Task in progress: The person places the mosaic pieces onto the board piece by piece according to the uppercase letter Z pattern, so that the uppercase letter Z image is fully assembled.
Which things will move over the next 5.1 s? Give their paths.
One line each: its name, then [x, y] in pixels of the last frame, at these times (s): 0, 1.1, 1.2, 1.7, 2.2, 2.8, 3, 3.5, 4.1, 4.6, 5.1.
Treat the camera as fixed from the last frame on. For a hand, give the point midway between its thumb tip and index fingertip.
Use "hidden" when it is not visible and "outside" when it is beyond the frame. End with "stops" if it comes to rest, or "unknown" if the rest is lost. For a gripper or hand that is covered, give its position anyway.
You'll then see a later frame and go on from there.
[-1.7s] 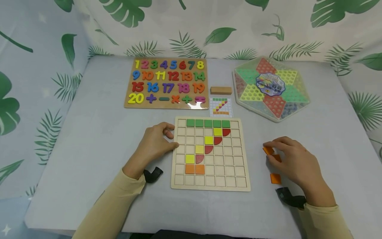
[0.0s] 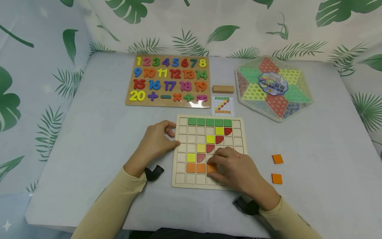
orange square tile: [278, 159] [278, 159] [278, 159] [278, 159] [276, 159] [232, 168] [224, 170] [221, 170] stops
right hand: [215, 169] [261, 158] [266, 158] [281, 161] [279, 161] [236, 169] [228, 170] [225, 170] [250, 171] [272, 178] [279, 182]

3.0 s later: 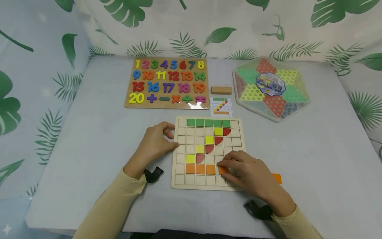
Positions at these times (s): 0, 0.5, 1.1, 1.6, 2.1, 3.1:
orange square tile: [276, 179] [276, 179] [276, 179] [276, 179] [276, 178] [235, 171]
right hand: [227, 170] [225, 171] [249, 171] [271, 178] [278, 181] [240, 173]

